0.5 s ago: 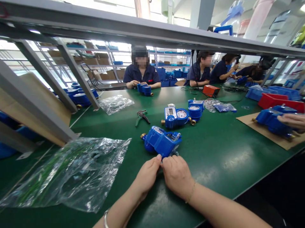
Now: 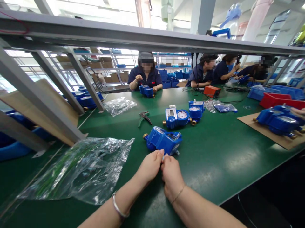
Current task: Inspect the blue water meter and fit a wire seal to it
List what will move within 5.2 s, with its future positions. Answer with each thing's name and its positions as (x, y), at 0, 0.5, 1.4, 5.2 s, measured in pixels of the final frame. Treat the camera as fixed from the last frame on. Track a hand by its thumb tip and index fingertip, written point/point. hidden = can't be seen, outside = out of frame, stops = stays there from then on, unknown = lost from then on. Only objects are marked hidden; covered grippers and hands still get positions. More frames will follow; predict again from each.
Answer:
blue water meter with white display face: (177, 117) (177, 117) (177, 117) (156, 164)
left hand: (165, 151)/(164, 162) (168, 148)/(161, 159) (156, 148)/(158, 140) unknown

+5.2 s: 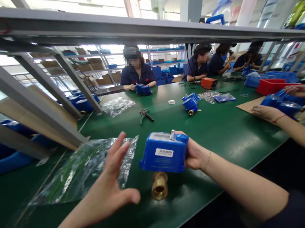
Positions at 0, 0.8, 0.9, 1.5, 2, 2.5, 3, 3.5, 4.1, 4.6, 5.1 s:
blue water meter with white display face: (164, 156) (183, 163) (185, 163) (193, 161) (188, 158) (184, 154) (179, 149) (176, 148) (176, 148) (176, 148) (178, 142)
small plastic seal with green wire: hidden hidden hidden hidden hidden hidden hidden hidden hidden (200, 186) (216, 140)
right hand: (172, 133)/(161, 144) (185, 135)/(174, 153) (186, 135)/(177, 153) (192, 134)/(181, 150) (189, 133)/(179, 147) (186, 130)/(175, 144) (182, 132)/(173, 137) (189, 131)/(186, 131) (205, 156)/(203, 147) (195, 157)/(192, 164) (221, 139)/(217, 141)

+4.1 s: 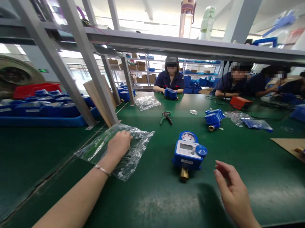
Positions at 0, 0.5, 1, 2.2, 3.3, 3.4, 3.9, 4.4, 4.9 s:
blue water meter with white display face: (189, 154) (189, 154) (192, 149) (188, 148) stops
small plastic seal with green wire: hidden (205, 201) (236, 163) (207, 165) (202, 166) (203, 166) (209, 168) (199, 168) (211, 181)
left hand: (133, 136)/(130, 138) (198, 214)/(209, 209) (196, 171)/(178, 152) (188, 165)/(173, 140) (202, 174)/(200, 167) (202, 174)/(201, 169) (201, 173)/(201, 171) (201, 171)/(203, 174) (195, 203)/(195, 213)
right hand: (217, 175)/(217, 165) (208, 170)/(202, 175) (243, 164)/(236, 164) (209, 163)/(212, 163) (206, 164)/(207, 165) (207, 164)/(208, 165) (212, 168)/(215, 169) (202, 167)/(204, 168) (215, 183)/(213, 176)

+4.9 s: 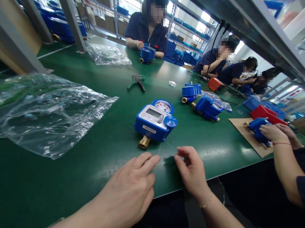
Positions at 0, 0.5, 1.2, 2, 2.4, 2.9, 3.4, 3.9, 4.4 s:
small plastic seal with green wire: (175, 156) (182, 156) (177, 156) (174, 156) (168, 158) (165, 156) (163, 158) (162, 156) (162, 155)
left hand: (153, 181)/(152, 190) (170, 164)/(169, 168) (166, 160)/(167, 166) (167, 159)/(164, 167) (166, 158)/(162, 156) (166, 155)/(168, 155) (162, 157)/(166, 161) (161, 156)/(166, 159) (161, 155)/(165, 160)
right hand: (178, 158)/(177, 151) (184, 161)/(184, 148) (177, 166)/(180, 152) (171, 167)/(181, 148) (164, 170)/(174, 150) (166, 163)/(169, 152) (166, 158)/(162, 171) (165, 158)/(161, 169) (164, 159)/(160, 166)

